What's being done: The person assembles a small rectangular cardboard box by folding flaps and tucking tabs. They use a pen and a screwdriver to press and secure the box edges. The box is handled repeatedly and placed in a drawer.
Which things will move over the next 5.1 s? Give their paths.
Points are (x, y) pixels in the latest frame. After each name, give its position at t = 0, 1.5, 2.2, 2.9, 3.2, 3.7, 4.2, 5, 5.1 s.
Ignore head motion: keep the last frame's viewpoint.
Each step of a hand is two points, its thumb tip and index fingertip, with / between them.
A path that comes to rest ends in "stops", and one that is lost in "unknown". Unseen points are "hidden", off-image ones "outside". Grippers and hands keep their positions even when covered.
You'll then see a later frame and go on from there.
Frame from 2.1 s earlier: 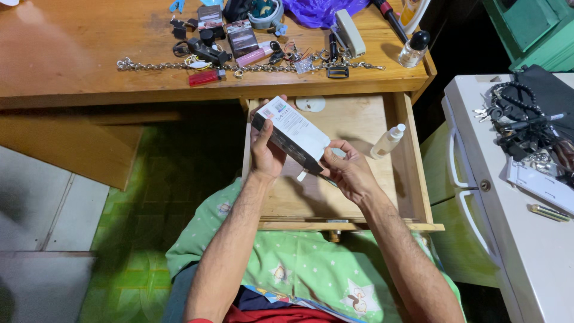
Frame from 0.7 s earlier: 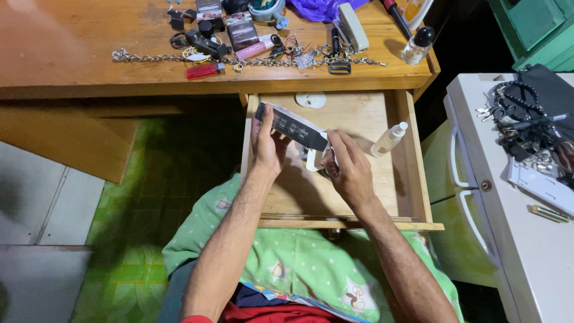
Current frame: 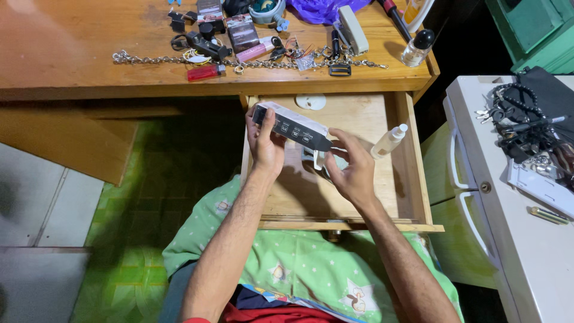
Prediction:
small printed cardboard box: (292, 128) (314, 145) (327, 146) (327, 142) (324, 147) (319, 158) (314, 158) (316, 135) (321, 141)
left hand: (269, 112)/(262, 104) (301, 142)/(295, 117) (294, 147)/(292, 123) (292, 137)/(288, 134) (306, 162)/(291, 108) (303, 163)/(305, 139) (294, 161)/(295, 138) (292, 130)/(290, 117) (298, 138)/(282, 107)
right hand: (328, 154)/(332, 132) (349, 155)/(355, 136) (364, 153)/(366, 138) (361, 153)/(364, 140) (361, 157)/(364, 142) (357, 162)/(356, 150) (352, 165)/(351, 152) (357, 153)/(358, 146) (362, 150)/(362, 145)

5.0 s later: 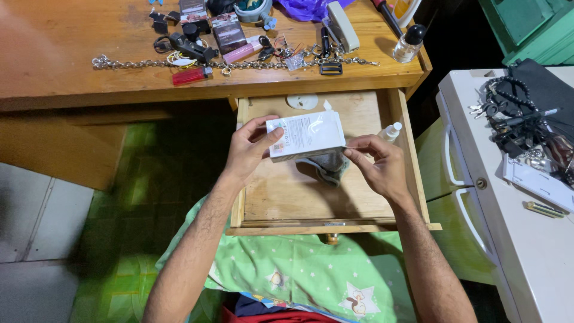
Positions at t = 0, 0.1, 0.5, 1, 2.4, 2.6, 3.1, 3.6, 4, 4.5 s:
small printed cardboard box: (306, 135) (311, 142) (317, 150) (314, 157) (311, 158) (312, 160) (313, 160) (315, 158) (311, 162) (311, 161)
left hand: (280, 132)/(279, 118) (287, 140)/(270, 108) (314, 168)/(314, 137) (307, 172)/(303, 147) (296, 161)/(292, 133) (297, 181)/(293, 134) (293, 177)/(293, 142) (293, 171)/(289, 134) (293, 173)/(294, 145) (289, 172)/(290, 146)
right hand: (347, 152)/(348, 146) (352, 149)/(352, 144) (354, 151)/(353, 146) (352, 154)/(351, 150) (339, 165)/(345, 130) (340, 166)/(349, 128) (342, 164)/(345, 137) (341, 162)/(345, 136) (339, 166)/(341, 140) (338, 166)/(342, 140)

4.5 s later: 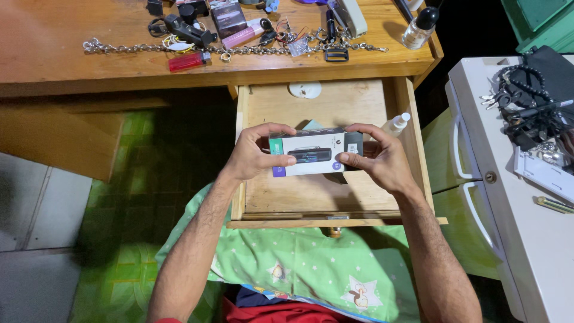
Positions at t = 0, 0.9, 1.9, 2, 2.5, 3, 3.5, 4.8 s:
small printed cardboard box: (314, 153) (319, 149) (321, 148) (318, 138) (318, 138) (324, 148) (334, 143) (324, 136)
left hand: (292, 163)/(293, 136) (295, 177)/(295, 130) (310, 147)/(318, 128) (312, 149)/(315, 131) (310, 143)/(312, 136) (316, 149)/(312, 136) (316, 154)/(313, 139) (329, 158)/(304, 121)
right hand: (342, 157)/(346, 131) (346, 155)/(351, 129) (334, 160)/(335, 149) (335, 158)/(334, 151) (342, 146)/(345, 129) (344, 141)/(344, 127) (358, 134)/(365, 121) (342, 137)/(348, 122)

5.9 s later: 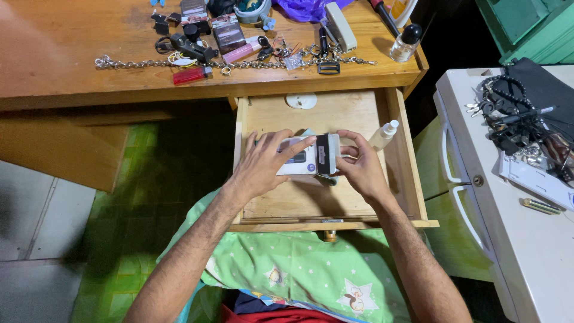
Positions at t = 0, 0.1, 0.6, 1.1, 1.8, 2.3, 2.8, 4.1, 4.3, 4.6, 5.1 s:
small printed cardboard box: (300, 156) (302, 158) (300, 158) (258, 150) (279, 148) (284, 149) (278, 148) (271, 144) (272, 145) (272, 144) (268, 136)
white plastic insert tray: (334, 153) (331, 155) (332, 155) (330, 146) (335, 141) (338, 132) (338, 121) (331, 141) (331, 141) (324, 141) (309, 150)
white paper leaflet: hidden hidden hidden (319, 146) (321, 142) (322, 146) (300, 181) stops
left hand: (289, 176)/(313, 138) (287, 180)/(320, 143) (289, 169)/(321, 146) (252, 165)/(270, 133) (280, 171)/(277, 136) (285, 170)/(283, 137) (284, 170)/(273, 136) (267, 147)/(268, 139) (266, 147)/(265, 141) (268, 148)/(265, 139) (262, 140)/(269, 126)
right hand: (332, 156)/(336, 135) (331, 159)/(336, 136) (329, 160)/(336, 137) (349, 148)/(356, 131) (344, 166)/(358, 122) (356, 156)/(352, 119) (354, 149)/(358, 115) (355, 170)/(367, 115) (356, 170)/(368, 115) (352, 169)/(361, 123) (341, 178)/(338, 139)

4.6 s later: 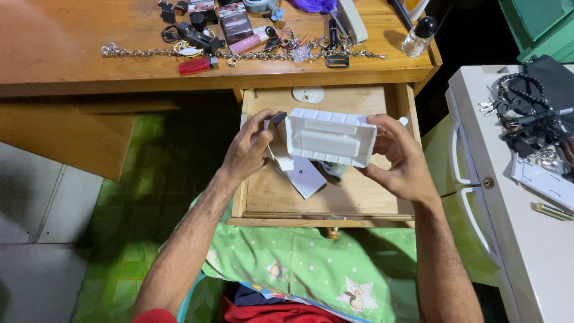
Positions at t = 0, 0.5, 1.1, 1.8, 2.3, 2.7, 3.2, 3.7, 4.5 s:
small printed cardboard box: (277, 139) (273, 130) (267, 127) (263, 126) (262, 126) (262, 126) (261, 125) (261, 125) (268, 125)
white plastic insert tray: (330, 137) (314, 145) (308, 145) (304, 145) (306, 147) (310, 147) (309, 145) (307, 146) (305, 150)
left hand: (273, 142)/(270, 134) (267, 135)/(274, 120) (268, 129)/(276, 120) (268, 131)/(273, 124) (268, 134)/(278, 125) (271, 134)/(282, 128) (271, 135)/(282, 129) (271, 134)/(282, 130) (279, 134)/(287, 131)
right hand: (358, 167)/(369, 120) (346, 175)/(344, 135) (338, 176)/(337, 130) (333, 174)/(328, 129) (333, 179)/(329, 125) (332, 162)/(333, 124) (335, 161)/(334, 125) (336, 165)/(336, 126) (330, 170)/(330, 138)

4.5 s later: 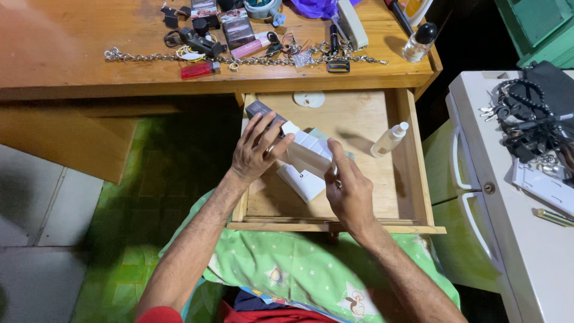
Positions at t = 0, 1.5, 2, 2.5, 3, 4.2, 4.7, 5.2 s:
small printed cardboard box: (271, 128) (297, 137) (299, 136) (302, 134) (303, 136) (265, 145) (290, 148) (342, 150)
white plastic insert tray: (308, 153) (329, 151) hidden hidden hidden (325, 146) (333, 148) hidden
left hand: (282, 138)/(290, 134) (311, 157)/(320, 153) (312, 154)/(325, 156) (306, 151)/(320, 147) (305, 146)/(319, 139) (279, 154)/(250, 142) (298, 154)/(277, 137) (342, 168)/(339, 135)
right hand: (332, 173)/(332, 141) (324, 163)/(335, 136) (331, 173)/(341, 133) (320, 160)/(342, 130) (329, 156)/(339, 142) (350, 148)/(361, 136) (365, 159)/(375, 139) (446, 156)/(451, 140)

